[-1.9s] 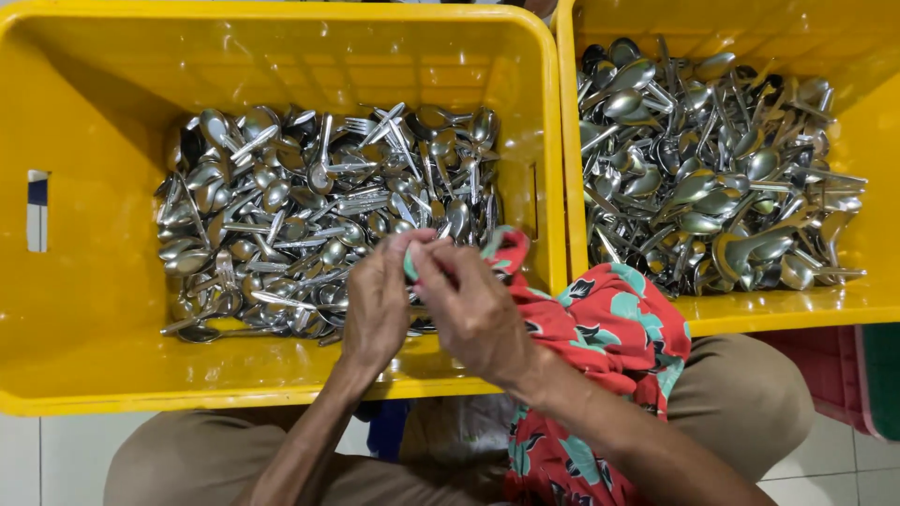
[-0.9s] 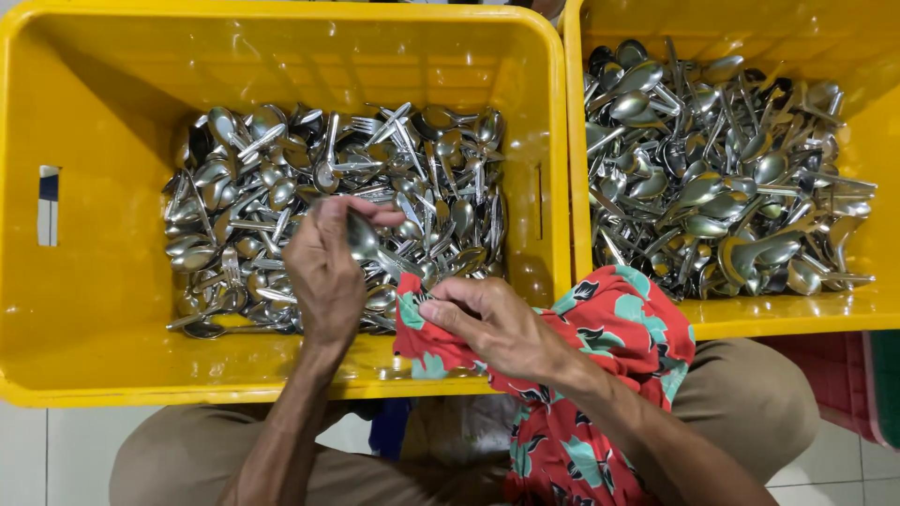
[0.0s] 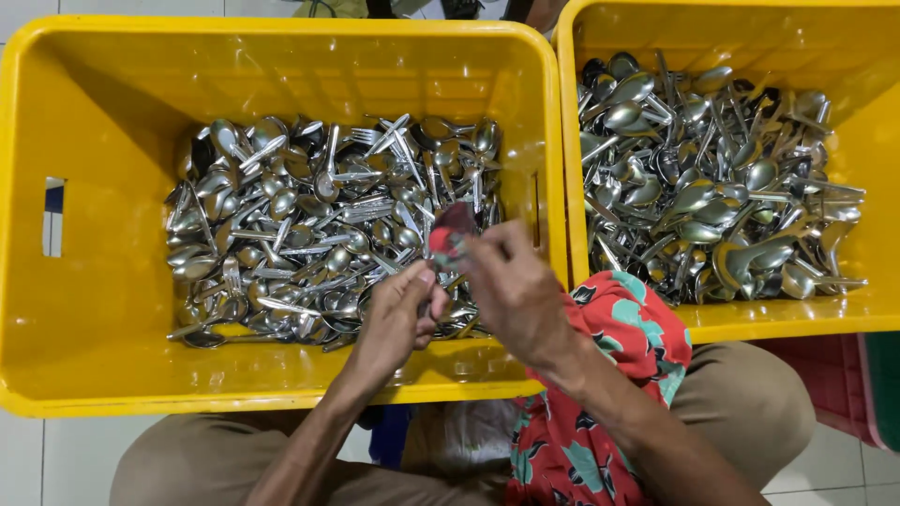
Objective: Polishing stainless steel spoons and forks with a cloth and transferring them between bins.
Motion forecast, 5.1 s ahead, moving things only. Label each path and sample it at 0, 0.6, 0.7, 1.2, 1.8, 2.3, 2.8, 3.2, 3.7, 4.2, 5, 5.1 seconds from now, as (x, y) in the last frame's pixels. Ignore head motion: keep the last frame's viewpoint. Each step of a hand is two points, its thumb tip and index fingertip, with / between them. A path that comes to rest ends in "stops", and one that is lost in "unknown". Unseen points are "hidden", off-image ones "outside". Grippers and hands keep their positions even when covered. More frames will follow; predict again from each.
red floral cloth: (598, 372) (603, 369) (597, 365) (604, 352) (608, 355) (600, 402) (597, 388) (588, 396) (582, 378) (587, 376) (577, 363) (578, 367)
large steel spoon: (439, 260) (387, 260) (432, 151) (773, 250) stops
steel fork: hidden hidden hidden hidden hidden (435, 259) (449, 265) (438, 264) (421, 251) (424, 248) (447, 228) (460, 249)
left hand: (424, 276)/(448, 264) (373, 232)/(378, 223) (450, 189)/(459, 147) (405, 196)/(410, 201) (422, 195)/(410, 190) (420, 267)/(433, 271) (438, 289)/(452, 296) (427, 283)/(446, 288) (432, 267)/(451, 270) (430, 278)/(453, 252) (465, 271)/(466, 248) (449, 261)/(461, 246)
right hand: (463, 259)/(461, 242) (470, 325)/(461, 283) (459, 333)/(445, 301) (447, 341)/(446, 311) (438, 316)/(433, 306) (475, 244)/(476, 226) (479, 227)/(483, 236) (476, 240)/(478, 227) (501, 210)/(493, 207) (462, 265)/(455, 266) (475, 254)/(466, 261) (472, 264)/(458, 272)

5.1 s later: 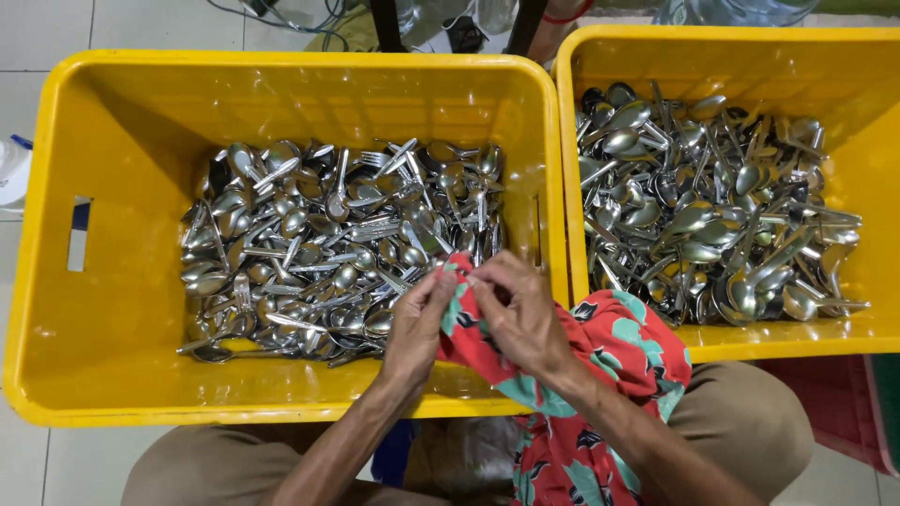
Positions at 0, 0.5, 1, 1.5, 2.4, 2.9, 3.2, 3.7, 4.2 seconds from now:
red floral cloth: (579, 379) (584, 399) (571, 398) (571, 396) (564, 367) (570, 390) (571, 388) (567, 374) (579, 386)
steel fork: (464, 267) (481, 285) (555, 208) (465, 259) (498, 348) (523, 273) (458, 266) (426, 244) (478, 287)
left hand: (454, 278)/(465, 265) (480, 305)/(490, 319) (491, 327)/(495, 329) (436, 300)/(458, 307) (426, 271)/(427, 263) (440, 289)/(461, 280) (433, 288)/(455, 288) (410, 277)/(434, 294) (451, 308)/(467, 329)
right hand: (476, 281)/(462, 289) (484, 261)/(483, 280) (600, 172)/(591, 181) (486, 307)/(478, 294) (533, 388)/(517, 391) (520, 296)/(486, 297) (471, 260)/(454, 269) (508, 254)/(499, 272) (493, 219)/(512, 241)

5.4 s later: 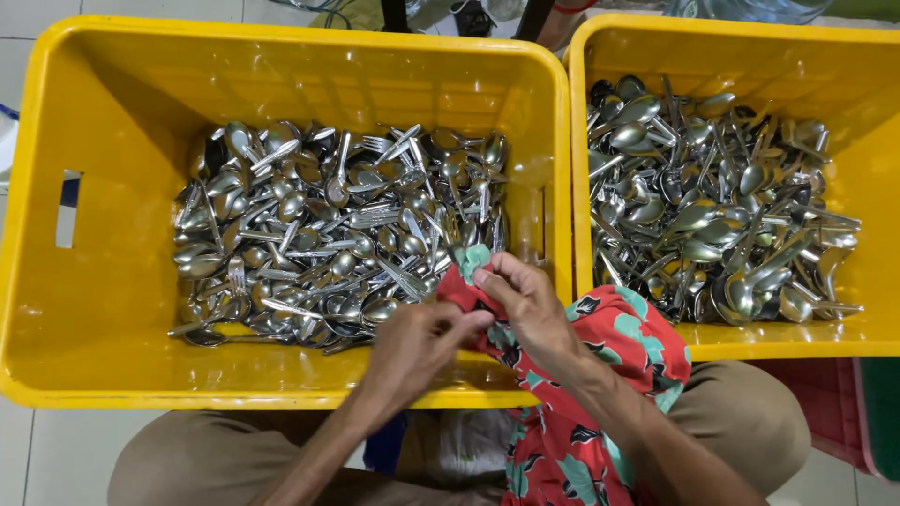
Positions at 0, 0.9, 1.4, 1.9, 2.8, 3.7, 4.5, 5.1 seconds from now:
red floral cloth: (579, 387) (596, 376) (558, 367) (574, 375) (584, 359) (594, 357) (591, 405) (589, 406)
steel fork: hidden hidden hidden hidden hidden hidden (463, 257) (452, 274)
left hand: (482, 327)/(464, 352) (547, 167)/(552, 147) (429, 300)/(443, 300) (479, 306)/(489, 277) (384, 187)/(391, 178) (366, 171)/(365, 161) (433, 292)/(452, 315) (418, 293)/(441, 326)
right hand: (477, 275)/(478, 288) (465, 334)/(455, 345) (520, 265)/(509, 258) (519, 291)/(511, 277) (563, 229)/(552, 219) (570, 219)/(539, 211) (516, 211)/(511, 196) (486, 247)/(479, 228)

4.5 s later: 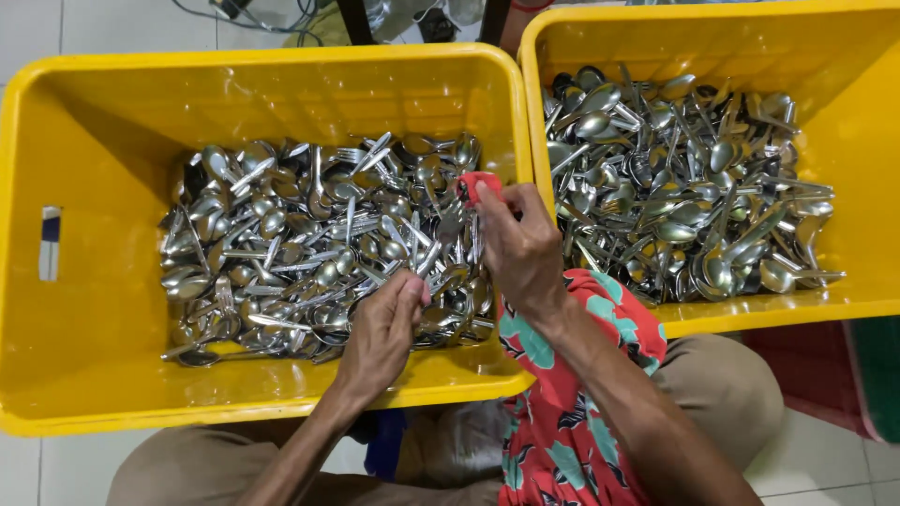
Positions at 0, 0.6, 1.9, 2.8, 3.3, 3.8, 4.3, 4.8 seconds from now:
red floral cloth: (570, 379) (563, 378) (565, 368) (568, 378) (558, 378) (549, 378) (552, 364) (561, 352)
steel fork: (437, 250) (430, 268) (442, 263) (443, 268) (466, 288) (498, 241) (444, 285) (390, 330)
left hand: (411, 285)/(431, 306) (399, 289)/(424, 319) (414, 299)/(429, 321) (436, 279)/(454, 276) (462, 302)/(473, 307) (472, 315)/(475, 333) (424, 276)/(438, 296) (384, 268)/(401, 269)
right hand: (483, 201)/(477, 187) (456, 237)/(447, 219) (496, 193)/(484, 194) (439, 272)/(439, 248) (451, 248)/(469, 276) (509, 193)/(502, 208) (484, 230)/(488, 238) (393, 385)/(381, 373)

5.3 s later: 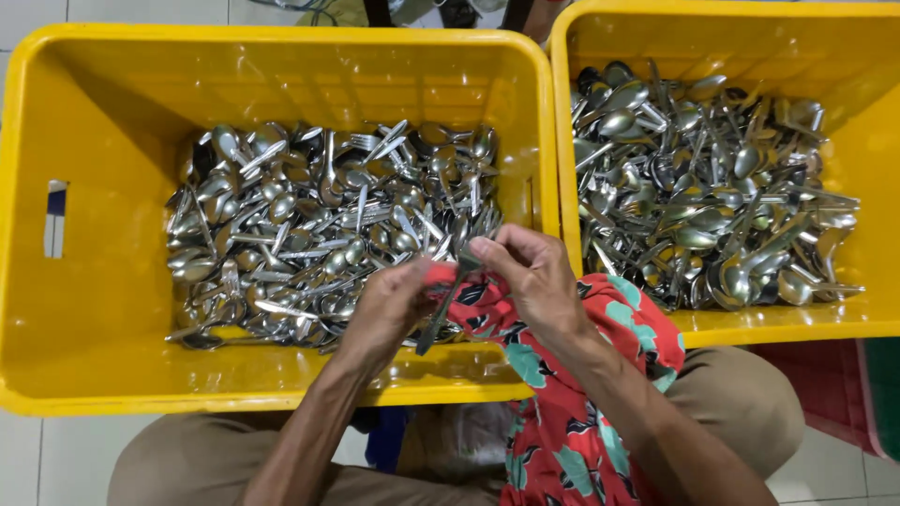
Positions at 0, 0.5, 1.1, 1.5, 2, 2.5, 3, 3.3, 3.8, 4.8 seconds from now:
red floral cloth: (577, 377) (572, 383) (591, 362) (567, 378) (562, 370) (567, 381) (562, 374) (558, 351) (577, 341) (580, 356)
steel fork: (454, 288) (524, 238) (464, 284) (470, 289) (494, 253) (541, 200) hidden hidden hidden hidden
left hand: (423, 266)/(450, 272) (480, 308)/(486, 302) (421, 277)/(434, 271) (409, 269)/(416, 263) (410, 269)/(426, 266) (462, 297)/(484, 296) (429, 251)/(425, 262) (352, 185)/(356, 177) (360, 260)/(366, 254) (343, 203)/(346, 214)
right hand: (456, 239)/(471, 268) (570, 176)/(550, 187) (471, 310)/(444, 265) (508, 311)/(486, 293) (497, 258)/(493, 254) (568, 166)/(577, 174) (447, 313)/(440, 307) (533, 224)/(514, 194) (561, 200)/(546, 197) (542, 204)/(517, 195)

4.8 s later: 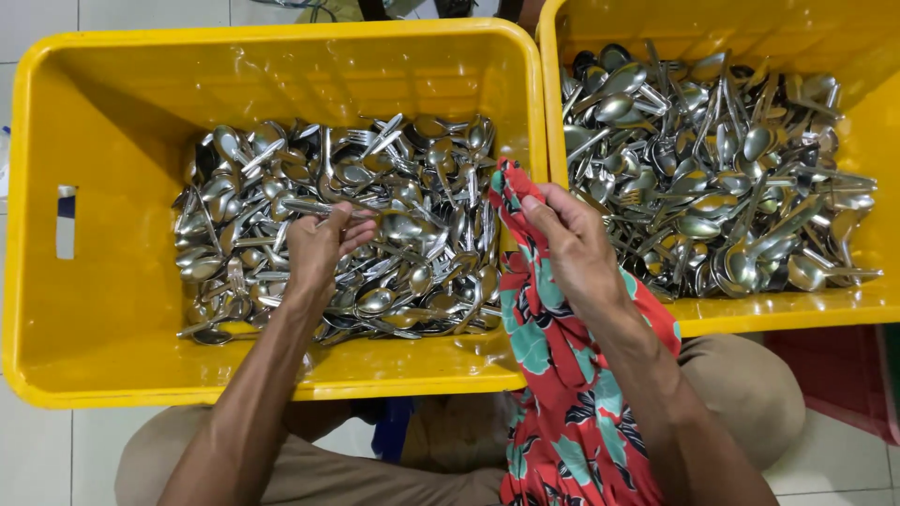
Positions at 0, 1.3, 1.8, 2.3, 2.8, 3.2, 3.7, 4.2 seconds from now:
red floral cloth: (574, 358) (581, 385) (577, 387) (579, 386) (583, 381) (583, 390) (585, 383) (582, 376)
steel spoon: (352, 212) (453, 265) (451, 273) (455, 267) (446, 259) (453, 274) (456, 260) (460, 266)
left hand: (342, 209)/(346, 220) (436, 295)/(453, 283) (433, 297)/(453, 287) (435, 296)/(455, 288) (434, 284)/(452, 282) (437, 288)/(456, 293) (441, 289)/(453, 298) (446, 286)/(464, 285)
right hand: (532, 204)/(507, 196) (457, 255)/(459, 262) (479, 227)/(483, 233) (457, 251)/(465, 263) (512, 198)/(507, 186) (475, 223)/(468, 204) (457, 267)/(439, 256) (497, 210)/(492, 221)

